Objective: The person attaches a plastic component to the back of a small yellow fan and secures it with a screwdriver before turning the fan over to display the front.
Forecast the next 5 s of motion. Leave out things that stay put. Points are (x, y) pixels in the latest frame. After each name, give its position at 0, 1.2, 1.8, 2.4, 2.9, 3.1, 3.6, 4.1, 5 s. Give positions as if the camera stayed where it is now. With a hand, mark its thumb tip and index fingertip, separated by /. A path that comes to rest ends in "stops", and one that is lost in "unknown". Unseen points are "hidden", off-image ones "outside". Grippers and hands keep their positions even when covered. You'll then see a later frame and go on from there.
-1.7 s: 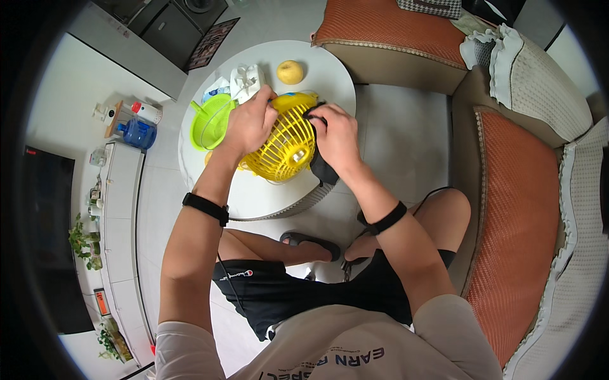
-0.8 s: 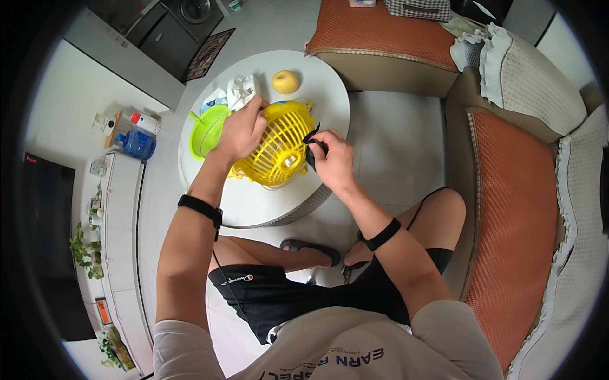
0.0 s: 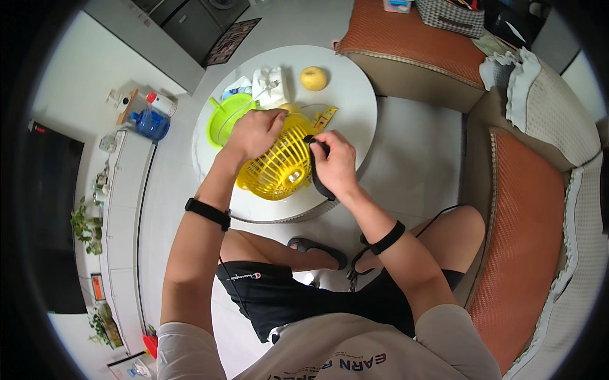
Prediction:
black and green cleaning cloth: (319, 167) (317, 162) (316, 157) (318, 159) (315, 158) (319, 151) (315, 147) (314, 151) (314, 155)
right hand: (314, 144)/(317, 140) (317, 150)/(317, 144) (316, 146)/(316, 141) (311, 136)/(310, 132) (313, 149)/(312, 144) (308, 129)/(308, 124) (313, 136)/(313, 131) (314, 144)/(315, 139) (313, 147)/(315, 142)

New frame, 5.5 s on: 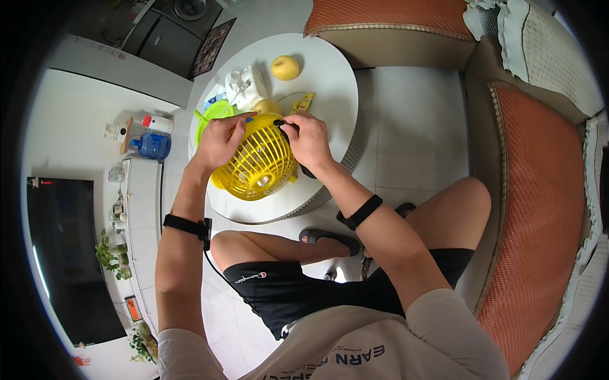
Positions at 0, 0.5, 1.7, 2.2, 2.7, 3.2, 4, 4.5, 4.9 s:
black and green cleaning cloth: (293, 145) (294, 146) (319, 141) (304, 140) (292, 142) (300, 140) (306, 149) (303, 151) (303, 140)
right hand: (284, 126)/(287, 121) (283, 127)/(283, 123) (286, 148)/(297, 138) (294, 135)/(297, 130) (289, 133)/(295, 131) (289, 137)/(296, 134) (293, 150)/(298, 149) (291, 151)/(298, 150) (290, 134)/(298, 134)

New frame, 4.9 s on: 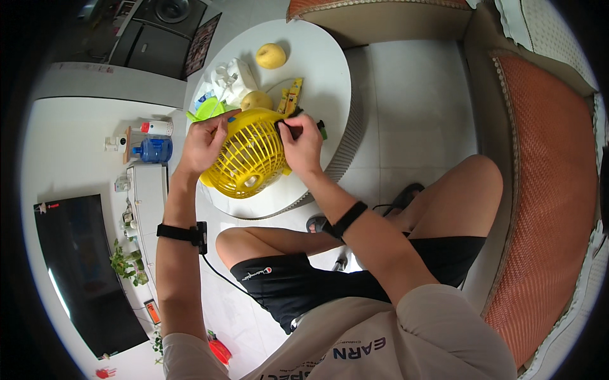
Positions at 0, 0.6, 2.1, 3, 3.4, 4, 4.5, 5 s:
small yellow fan: (244, 154) (245, 155) (245, 154) (240, 156) (242, 155) (244, 152) (245, 170) (249, 171)
black and green cleaning cloth: (295, 129) (292, 131) (288, 129) (295, 137) (297, 137) (274, 122) (267, 146) (274, 151)
left hand: (227, 120)/(236, 113) (225, 121)/(234, 113) (222, 123)/(230, 115) (213, 125)/(223, 116) (232, 134)/(231, 116) (218, 178)/(208, 155) (242, 180)/(225, 164) (246, 180)/(234, 160)
right hand: (281, 124)/(289, 123) (282, 129)/(287, 127) (278, 124)/(283, 122) (279, 146)/(284, 146) (279, 136)/(282, 135) (273, 120)/(277, 114) (263, 149)/(265, 143) (268, 167)/(268, 159)

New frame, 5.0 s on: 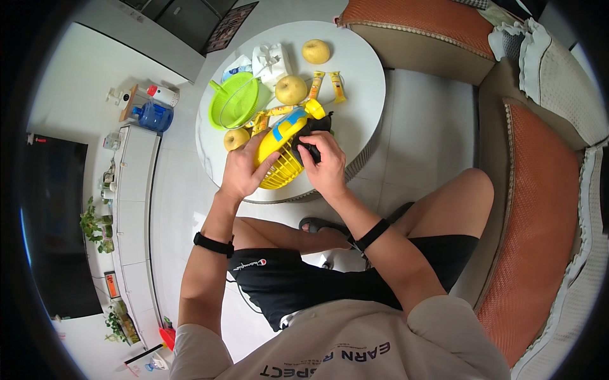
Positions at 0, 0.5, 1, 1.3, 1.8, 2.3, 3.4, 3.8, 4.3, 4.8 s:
left hand: (277, 154)/(267, 132) (269, 153)/(259, 135) (269, 154)/(259, 135) (269, 152)/(259, 135) (271, 153)/(262, 135) (265, 152)/(258, 134) stops
right hand: (302, 148)/(306, 140) (295, 144)/(299, 137) (295, 144)/(298, 138) (300, 143)/(304, 137) (302, 137)/(307, 130) (298, 132)/(304, 127) (306, 139)/(314, 134) (309, 140)/(317, 136) (306, 137)/(314, 132) (301, 125)/(311, 121)

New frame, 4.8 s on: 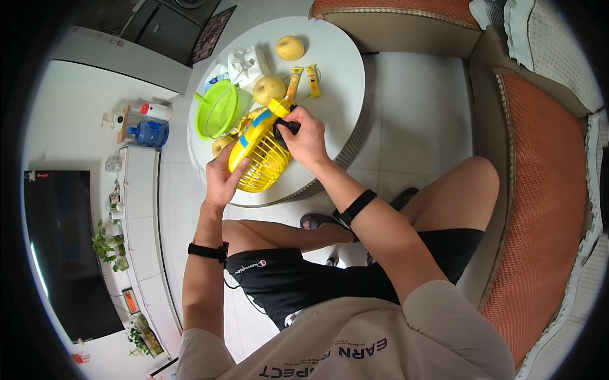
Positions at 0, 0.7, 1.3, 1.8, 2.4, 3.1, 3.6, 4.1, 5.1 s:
small yellow fan: (260, 149) (261, 151) (261, 149) (265, 146) (264, 147) (265, 148) (249, 156) (239, 154) (261, 164)
black and green cleaning cloth: (286, 128) (291, 135) (302, 133) (298, 111) (325, 104) (301, 125) (323, 124) (305, 129) (273, 115)
left hand: (247, 160)/(240, 142) (246, 161)/(240, 143) (248, 156)/(240, 139) (248, 155)/(240, 138) (251, 157)/(241, 139) (254, 157)/(245, 139) (226, 170)/(221, 154) (197, 155)/(211, 149) (213, 158)/(233, 153)
right hand: (279, 125)/(289, 120) (289, 131)/(294, 124) (307, 141)/(307, 137) (290, 123)/(288, 110) (318, 114)/(320, 97) (301, 132)/(301, 129) (316, 122)/(321, 104) (300, 122)/(300, 112) (284, 122)/(269, 116)

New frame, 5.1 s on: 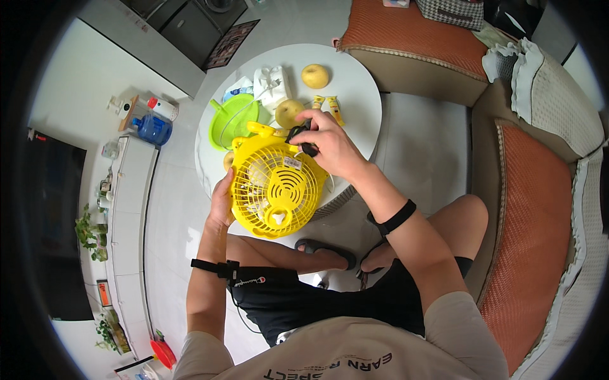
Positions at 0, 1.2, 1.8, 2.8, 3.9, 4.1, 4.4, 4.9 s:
small yellow fan: (276, 182) (283, 183) (280, 183) (276, 160) (267, 157) (270, 160) (277, 159) (286, 159)
black and green cleaning cloth: (303, 138) (305, 136) (311, 140) (325, 171) (314, 141) (280, 145) (295, 134) (298, 134)
left hand: (230, 167)/(249, 166) (239, 163)/(256, 167) (237, 162)/(256, 164) (224, 163)/(251, 161) (243, 139)/(236, 135) (249, 138)/(240, 131) (257, 139)/(235, 136) (266, 143)/(247, 120)
right hand: (311, 146)/(299, 138) (320, 147)/(306, 142) (327, 143)/(311, 136) (314, 176)/(322, 154) (311, 134)/(316, 127) (282, 151)/(281, 137) (296, 140)/(293, 134) (303, 143)/(297, 140)

